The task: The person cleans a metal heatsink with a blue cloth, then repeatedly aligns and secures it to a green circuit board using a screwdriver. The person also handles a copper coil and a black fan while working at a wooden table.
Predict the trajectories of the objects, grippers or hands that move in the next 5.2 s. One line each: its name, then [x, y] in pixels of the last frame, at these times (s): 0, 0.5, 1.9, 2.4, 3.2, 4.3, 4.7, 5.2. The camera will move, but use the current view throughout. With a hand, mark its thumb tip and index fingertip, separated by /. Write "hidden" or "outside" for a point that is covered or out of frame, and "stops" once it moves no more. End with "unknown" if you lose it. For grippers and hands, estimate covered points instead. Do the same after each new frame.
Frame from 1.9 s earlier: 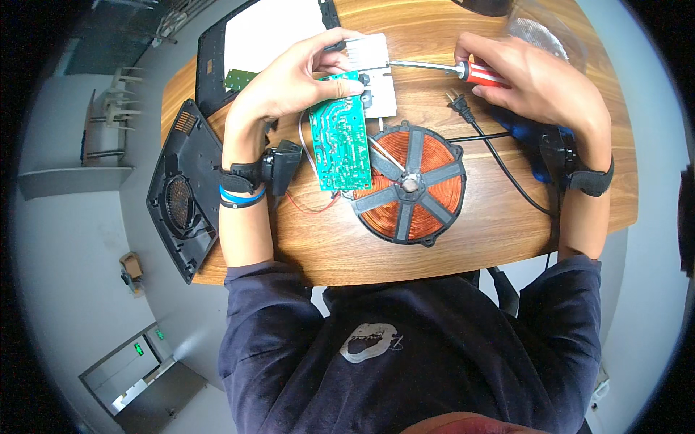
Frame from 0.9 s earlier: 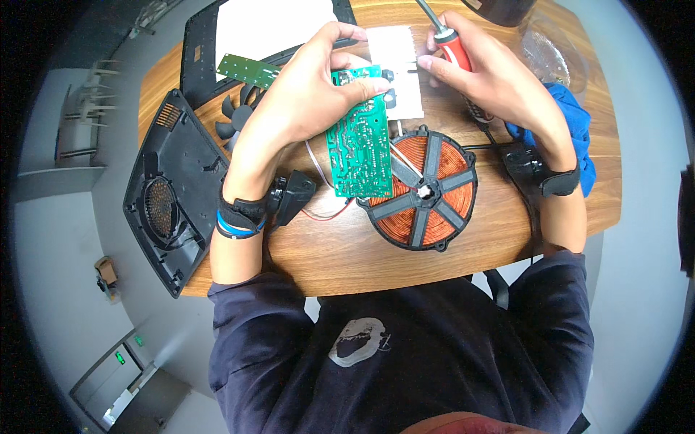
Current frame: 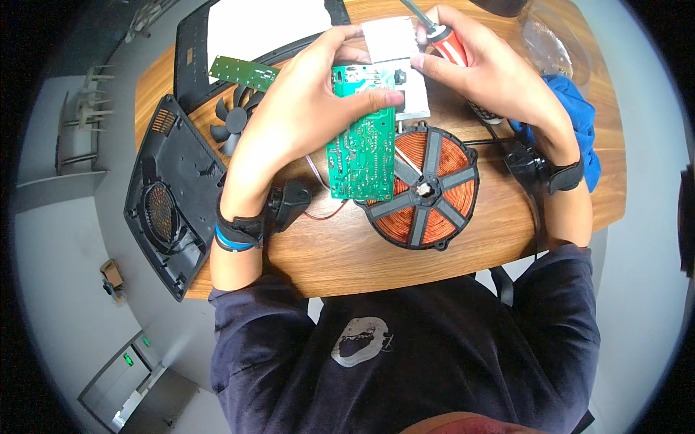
green circuit board: [362, 133] [358, 137] [358, 137] [356, 135] [354, 134] [346, 141] [336, 145] [328, 151]
silver finned heatsink: [400, 66] [397, 67] [395, 68] [392, 69] [392, 70] [380, 73] [357, 73] [340, 77]
red-handled screwdriver: [445, 42] [442, 44] [442, 44] [440, 46] [442, 47] [430, 49] [423, 41] [443, 48]
left hand: [385, 93]/[366, 34] [378, 110]/[359, 85] [384, 109]/[376, 82] [381, 104]/[372, 77] [382, 104]/[373, 76] [367, 108]/[360, 86] [353, 112]/[346, 90] [333, 115]/[329, 88]
right hand: [422, 59]/[424, 41] [415, 63]/[403, 33] [416, 67]/[404, 42] [418, 69]/[408, 50] [416, 70]/[405, 46] [399, 71]/[391, 43] [391, 55]/[384, 37] [439, 51]/[436, 40]

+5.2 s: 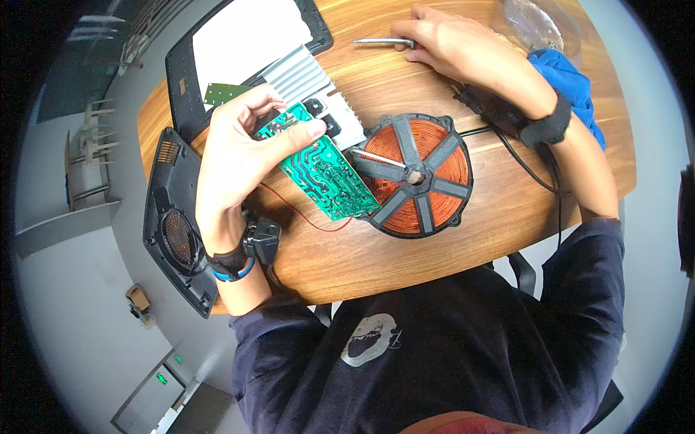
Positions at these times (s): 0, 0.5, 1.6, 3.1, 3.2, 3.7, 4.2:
green circuit board: [319, 166] [318, 166] [304, 155] [315, 145] stops
silver finned heatsink: [316, 95] [298, 109] [311, 103] [343, 85] stops
red-handled screwdriver: [416, 44] hidden [343, 48] [343, 48] [343, 48] [405, 44] [409, 41]
small silver screw: hidden hidden hidden [355, 78] [353, 79] [340, 77] [314, 67]
left hand: [320, 129]/[314, 104] [302, 139]/[291, 114] [316, 135]/[307, 114] [354, 89]/[347, 68] [350, 88]/[345, 69] [331, 85]/[330, 71] [307, 75]/[298, 64]
right hand: [417, 46]/[413, 35] [380, 63]/[358, 36] [350, 79]/[325, 68] [368, 84]/[359, 67] [366, 89]/[357, 66] [401, 48]/[400, 28] [411, 51]/[406, 33]

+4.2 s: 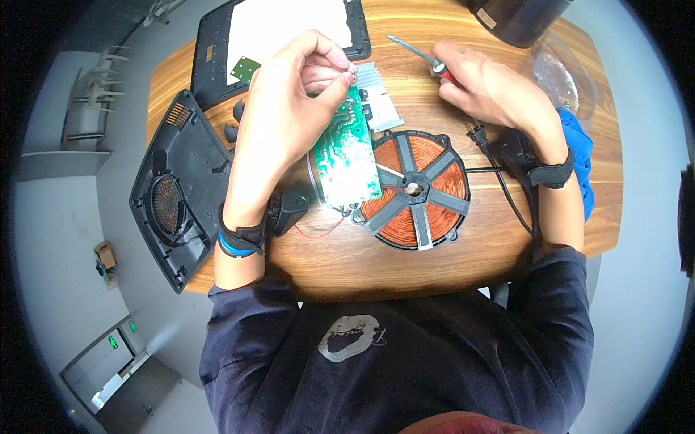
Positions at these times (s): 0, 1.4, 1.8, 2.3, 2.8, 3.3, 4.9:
red-handled screwdriver: [444, 73] [432, 94] [431, 94] [432, 95] [446, 84] [455, 81] [462, 83]
small silver screw: [354, 73] [354, 71] [354, 72] [355, 71] [385, 58] [401, 45] [406, 60]
left hand: [345, 78]/[341, 66] [348, 73]/[341, 62] [349, 74]/[342, 62] [351, 74]/[343, 62] [333, 66]/[326, 61] [341, 86]/[333, 75] [352, 111]/[336, 88]
right hand: [442, 82]/[442, 64] [431, 102]/[422, 88] [429, 104]/[422, 89] [429, 103]/[422, 88] [442, 88]/[439, 74] [453, 84]/[452, 72] [462, 90]/[459, 71]

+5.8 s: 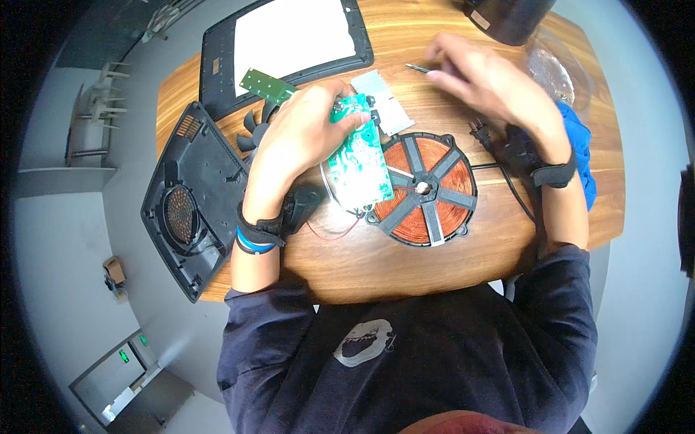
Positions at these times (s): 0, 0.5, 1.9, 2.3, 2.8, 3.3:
left hand: [359, 117]/[342, 98] [361, 115]/[346, 97] [370, 134]/[365, 99] [371, 133]/[368, 105] [372, 132]/[370, 108] [371, 131]/[371, 101]
right hand: [431, 79]/[433, 57] [389, 109]/[379, 69] [395, 101]/[371, 71] [398, 98]/[377, 69] stops

